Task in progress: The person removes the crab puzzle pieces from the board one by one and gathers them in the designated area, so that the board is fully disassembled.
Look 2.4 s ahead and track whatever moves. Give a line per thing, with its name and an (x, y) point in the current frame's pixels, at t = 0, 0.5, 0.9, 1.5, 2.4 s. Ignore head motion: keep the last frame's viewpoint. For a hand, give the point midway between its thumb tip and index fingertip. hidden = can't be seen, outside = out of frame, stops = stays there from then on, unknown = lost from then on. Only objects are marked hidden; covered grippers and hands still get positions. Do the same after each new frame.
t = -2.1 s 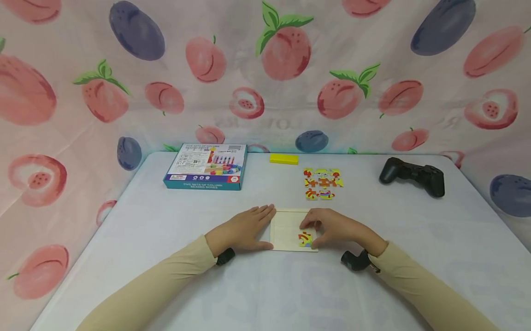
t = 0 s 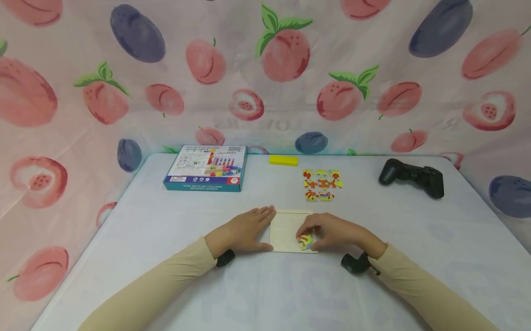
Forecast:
yellow and red crab puzzle piece: (305, 242) (310, 235) (325, 222) (343, 195) (340, 194)
right hand: (305, 243) (314, 236) (329, 222) (346, 196) (344, 196)

